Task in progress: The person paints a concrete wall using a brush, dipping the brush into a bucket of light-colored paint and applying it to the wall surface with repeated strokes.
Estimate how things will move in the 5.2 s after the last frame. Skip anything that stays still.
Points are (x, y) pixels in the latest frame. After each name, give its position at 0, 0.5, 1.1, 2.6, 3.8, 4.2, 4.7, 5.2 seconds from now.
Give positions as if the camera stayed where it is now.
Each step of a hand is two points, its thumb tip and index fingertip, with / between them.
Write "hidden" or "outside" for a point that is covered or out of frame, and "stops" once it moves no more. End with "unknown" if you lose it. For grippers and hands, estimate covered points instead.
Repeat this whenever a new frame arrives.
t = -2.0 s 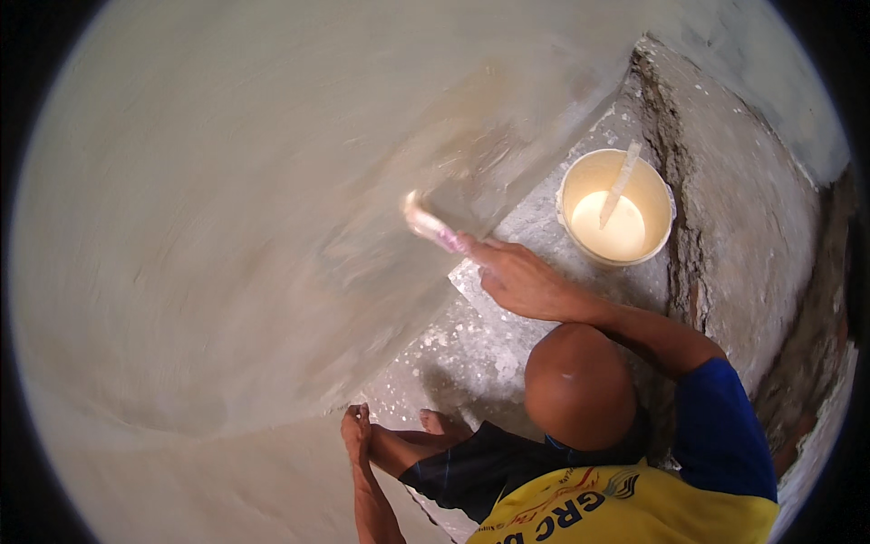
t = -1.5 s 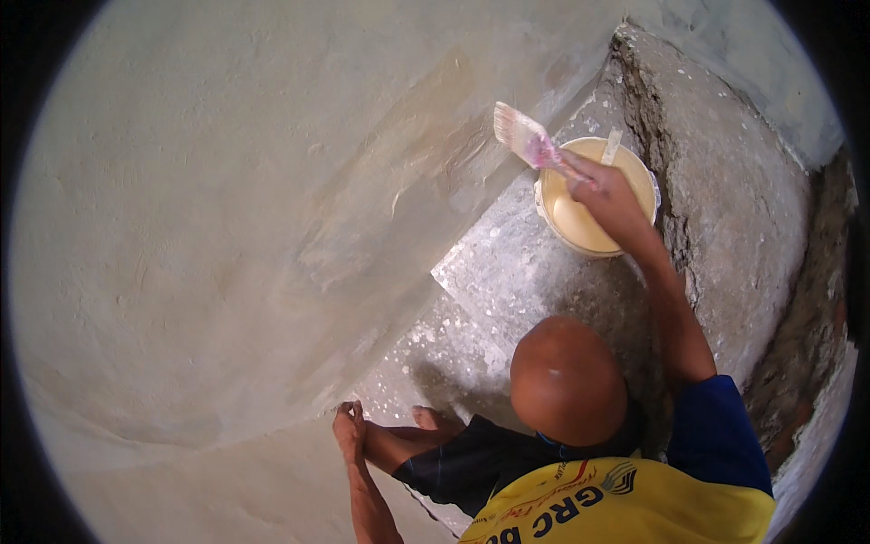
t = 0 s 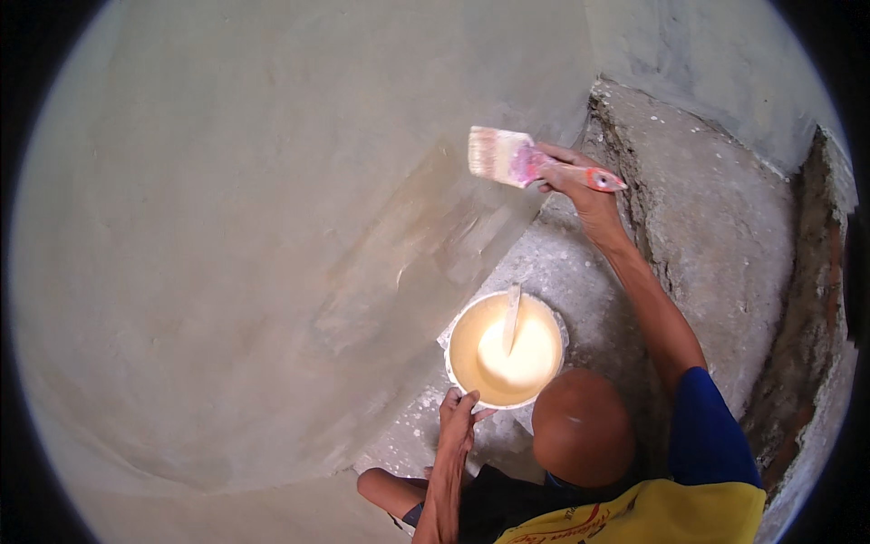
paintbrush with pink ferrule: (530, 163) (517, 145) (555, 111) (492, 341) (482, 235) (518, 179) (578, 121) (557, 125)
white paint bucket with stir stick: (504, 350) (501, 356) (501, 355) (496, 360) (494, 370) (488, 388) stops
left hand: (476, 391)/(477, 387) (469, 402)/(469, 399) (468, 402)/(469, 397) (472, 403)/(473, 399) (470, 417)/(470, 407) (465, 435)/(465, 424) stops
right hand: (555, 167)/(549, 143) (519, 161)/(508, 140) (550, 128)/(546, 113) (494, 335)/(493, 337) (499, 246)/(492, 239) (522, 201)/(517, 191) (573, 128)/(568, 118) (569, 126)/(565, 119)

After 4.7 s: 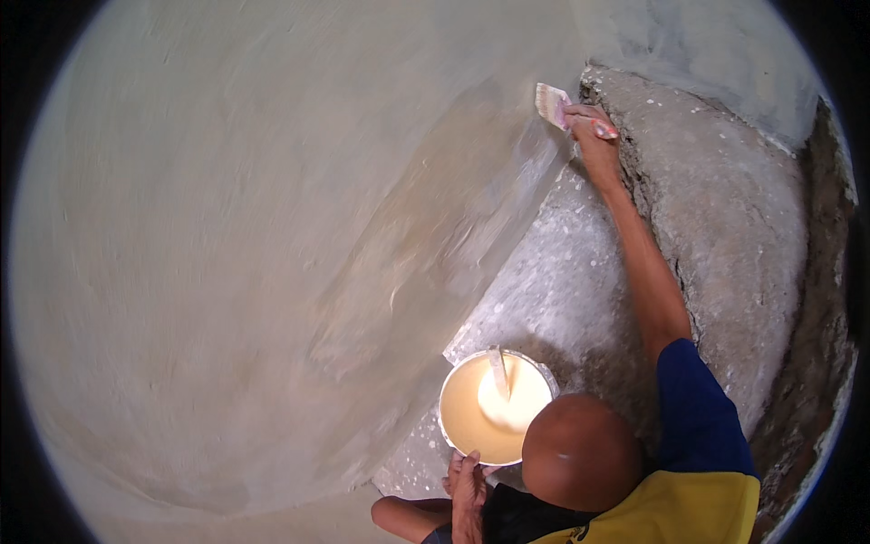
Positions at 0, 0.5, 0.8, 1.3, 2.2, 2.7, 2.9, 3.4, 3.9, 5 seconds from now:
paintbrush with pink ferrule: (570, 113) (548, 119) (544, 116) (571, 120) (495, 254) (566, 168) (528, 225) (544, 158) (575, 174) (568, 95)
right hand: (565, 121)/(558, 110) (561, 120)/(556, 112) (544, 124)/(541, 111) (572, 134)/(566, 122) (509, 265)/(503, 260) (561, 186)/(558, 178) (539, 229)/(533, 222) (553, 153)/(547, 148) (580, 169)/(581, 163) (586, 102)/(583, 93)

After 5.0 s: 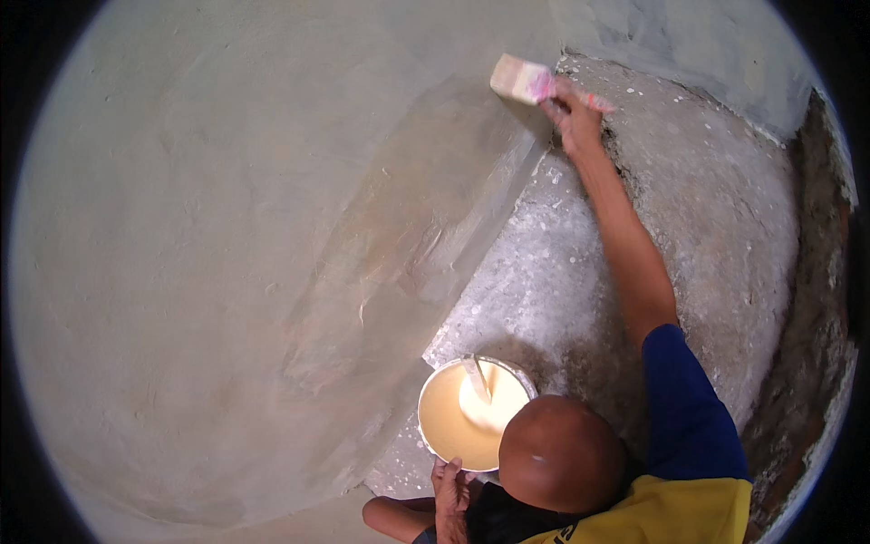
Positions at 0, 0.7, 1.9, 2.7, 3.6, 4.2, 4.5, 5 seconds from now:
paintbrush with pink ferrule: (542, 87) (480, 149) (462, 411) (471, 424) (507, 397) (511, 398) (495, 366) (512, 219)
left hand: (458, 458)/(453, 443) (458, 456)/(454, 440) (469, 445)/(468, 441) (470, 449)/(469, 440) (463, 462)/(462, 459) stops
right hand: (562, 93)/(558, 84) (508, 147)/(498, 140) (467, 406)/(457, 402) (472, 420)/(476, 417) (537, 381)/(522, 369) (537, 386)/(530, 371) (525, 376)/(526, 363) (527, 225)/(539, 230)

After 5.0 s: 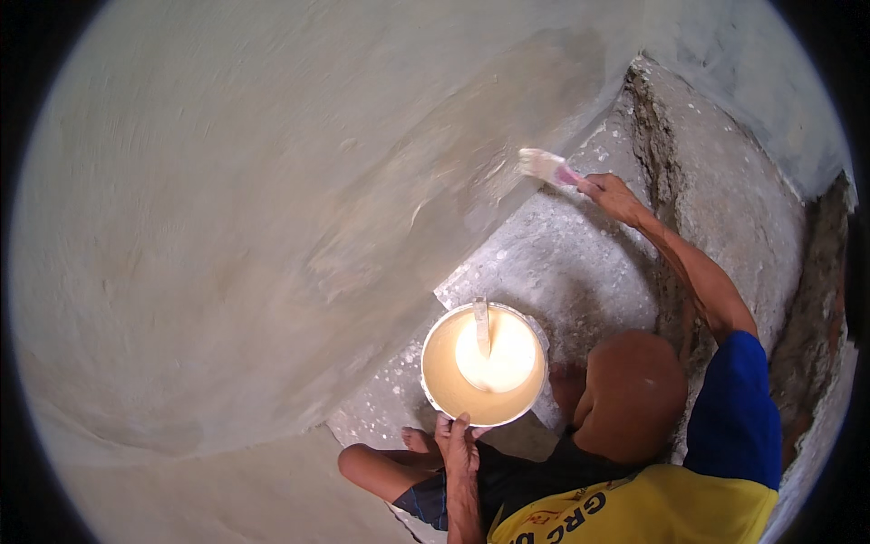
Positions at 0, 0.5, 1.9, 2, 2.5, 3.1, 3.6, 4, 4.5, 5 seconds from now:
paintbrush with pink ferrule: (564, 175) (521, 212) (534, 225) (488, 255) (543, 220) (545, 212) (527, 228) (608, 148) (592, 137) (479, 236)
white paint bucket with stir stick: (484, 364) (457, 389) (441, 401) stops
left hand: (462, 414)/(459, 409) (445, 441)/(436, 424) (433, 444)/(428, 435) stops
right hand: (579, 184)/(584, 194) (555, 222)/(552, 208) (544, 255)/(537, 227) (517, 286)/(507, 251) (556, 239)/(553, 219) (560, 232)/(552, 221) (541, 248)/(536, 228) (608, 173)/(608, 154) (611, 164)/(603, 144) (503, 280)/(495, 240)

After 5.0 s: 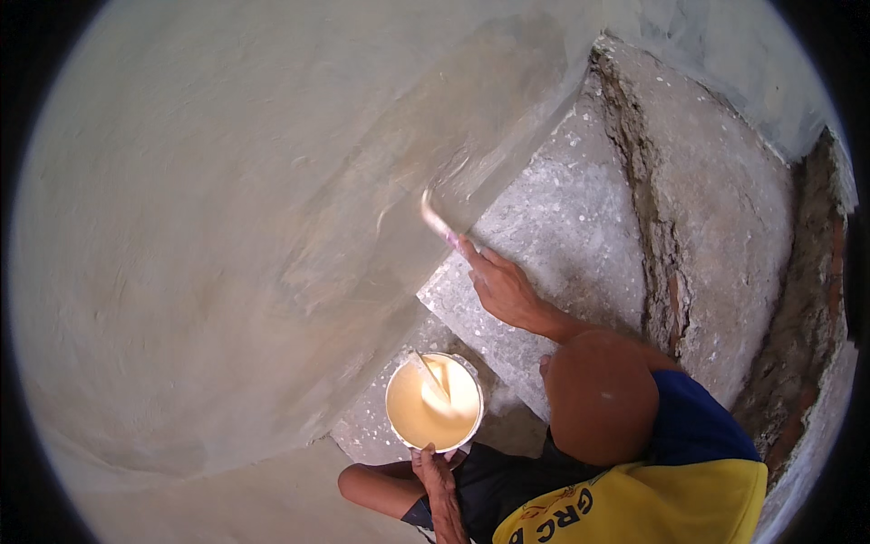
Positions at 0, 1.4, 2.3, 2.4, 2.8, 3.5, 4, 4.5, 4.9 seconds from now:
paintbrush with pink ferrule: (450, 235) (584, 109) (567, 131) (557, 147) (589, 138) (569, 146) (482, 240) (479, 254) (518, 212)
white paint bucket with stir stick: (434, 401) (433, 406) (430, 408) (429, 407) (427, 401) (432, 392) (441, 383) (436, 395) (428, 407)
left hand: (429, 445)/(425, 436) (427, 448)/(422, 440) (421, 458)/(408, 443) (419, 459)/(408, 446) (420, 455)/(410, 440) (424, 448)/(414, 429) (430, 437)/(421, 421) (431, 446)/(422, 429) (424, 458)/(416, 446)
right hand: (479, 277)/(466, 238) (586, 117)/(585, 118) (572, 146)/(568, 136) (563, 166)/(559, 155) (597, 159)/(598, 151) (569, 165)/(567, 152) (516, 266)/(501, 245) (501, 284)/(488, 258) (540, 232)/(527, 216)

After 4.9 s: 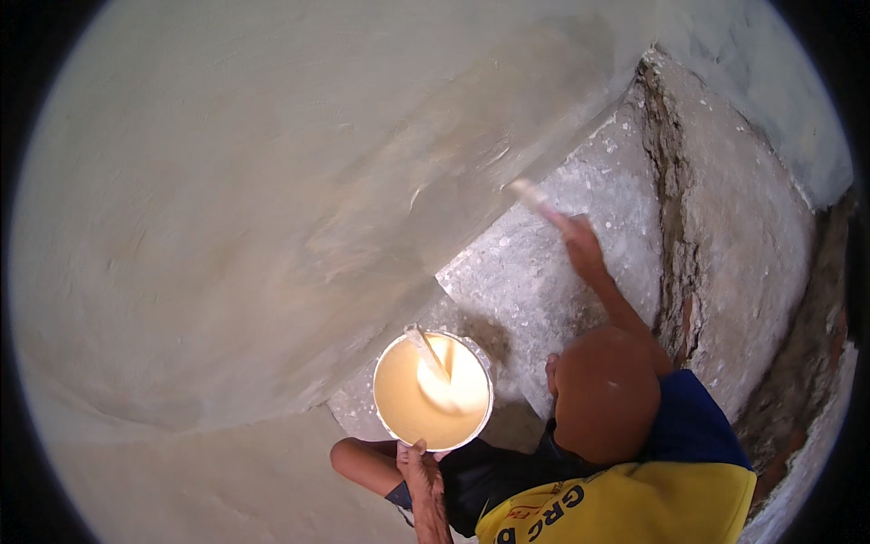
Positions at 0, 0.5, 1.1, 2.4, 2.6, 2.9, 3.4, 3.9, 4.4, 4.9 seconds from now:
paintbrush with pink ferrule: (546, 209) (512, 229) (641, 159) (521, 298) (532, 283) (572, 210) (585, 26) (437, 136) (453, 75) (616, 21)
white paint bucket with stir stick: (434, 390) (446, 368) (512, 306) (536, 296) stops
left hand: (420, 441)/(413, 427) (433, 416)/(429, 406) (485, 351)/(482, 353) (464, 342)/(481, 341) (437, 357)/(446, 355) (373, 386)/(378, 384) (338, 417)/(332, 412) (340, 415)/(334, 414) (340, 418)/(334, 417) (341, 421)/(336, 421)
right hand: (566, 232)/(555, 215) (549, 257)/(534, 230) (685, 169)/(671, 154) (518, 308)/(527, 301) (530, 285)/(533, 280) (605, 185)/(592, 192) (607, 35)/(602, 21) (467, 169)/(448, 153) (473, 116)/(461, 84) (624, 34)/(619, 17)

